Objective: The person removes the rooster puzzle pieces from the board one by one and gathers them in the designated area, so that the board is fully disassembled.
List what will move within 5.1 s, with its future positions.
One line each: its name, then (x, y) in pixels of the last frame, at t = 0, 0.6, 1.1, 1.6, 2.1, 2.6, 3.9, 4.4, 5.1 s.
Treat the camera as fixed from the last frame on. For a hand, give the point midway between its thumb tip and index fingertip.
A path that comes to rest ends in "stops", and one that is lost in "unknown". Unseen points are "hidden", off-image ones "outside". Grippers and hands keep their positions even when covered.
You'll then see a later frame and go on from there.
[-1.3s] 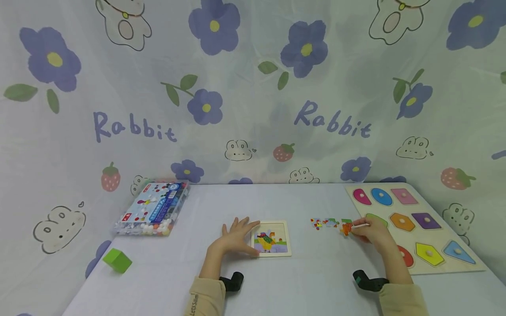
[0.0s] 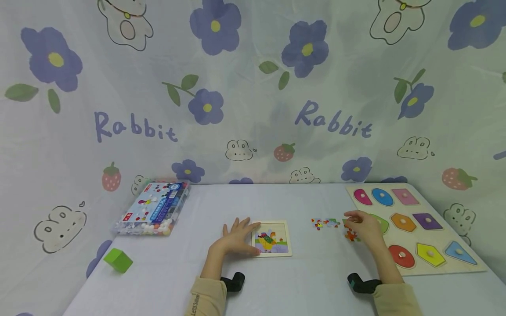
green and yellow wing puzzle piece: (271, 239) (271, 239) (271, 239) (271, 239) (269, 237) (270, 237) (318, 225) (333, 234) (336, 237)
right hand: (343, 221) (319, 220) (293, 223) (268, 236) (265, 240) (269, 232) (318, 219) (332, 228) (335, 230)

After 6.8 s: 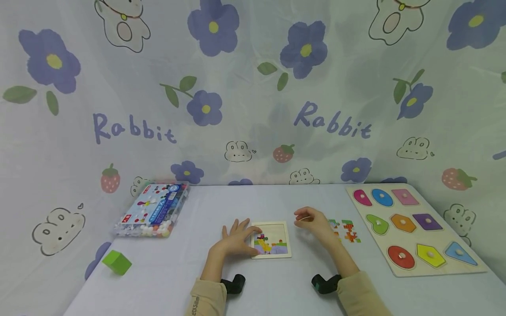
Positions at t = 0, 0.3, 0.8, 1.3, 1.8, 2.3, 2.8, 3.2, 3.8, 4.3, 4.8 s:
rooster breast puzzle piece: (261, 240) (261, 240) (261, 240) (261, 239) (262, 238) (271, 232) (294, 220) (309, 221) (321, 237) stops
right hand: (292, 220) (279, 225) (261, 238) (256, 242) (257, 236) (270, 231) (294, 221) (308, 220) (319, 235) (320, 233) (310, 224)

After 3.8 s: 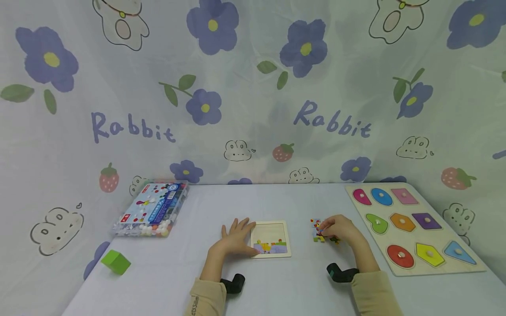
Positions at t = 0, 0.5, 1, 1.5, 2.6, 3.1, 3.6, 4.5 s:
right hand: (319, 235) (320, 233) (310, 223) (288, 232) (277, 251) (276, 250) (277, 250) (281, 241)

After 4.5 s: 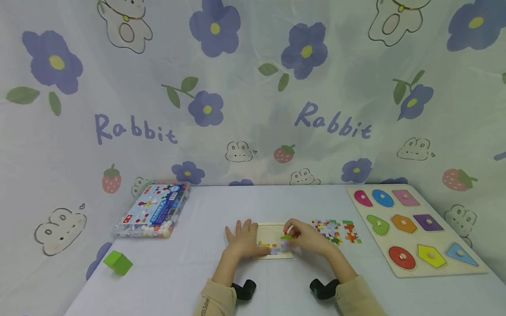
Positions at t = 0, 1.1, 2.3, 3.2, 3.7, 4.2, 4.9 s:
purple and green corner puzzle piece: (286, 242) (338, 234) (359, 253) stops
right hand: (282, 242) (336, 232) (359, 252) (331, 234) (305, 236) (278, 246) (270, 252)

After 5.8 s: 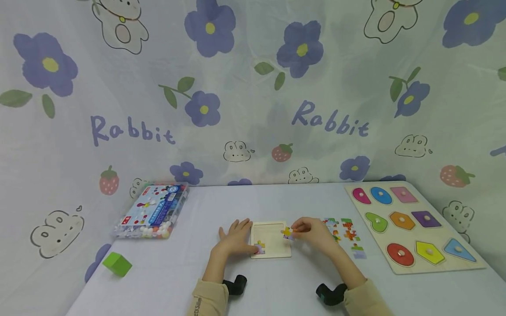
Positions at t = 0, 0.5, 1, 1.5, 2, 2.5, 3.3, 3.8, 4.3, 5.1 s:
yellow and purple edge puzzle piece: (288, 233) (315, 224) (332, 234) (339, 249) stops
right hand: (288, 234) (314, 225) (334, 236) (341, 248) (339, 241) (319, 224) (306, 227) (288, 230) (264, 243) (256, 246)

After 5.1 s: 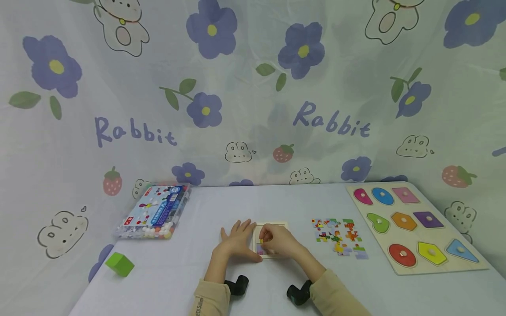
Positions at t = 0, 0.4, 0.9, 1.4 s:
purple and yellow corner puzzle piece: (262, 248) (274, 240) (304, 233) (322, 248)
right hand: (258, 246) (271, 236) (301, 231) (317, 240)

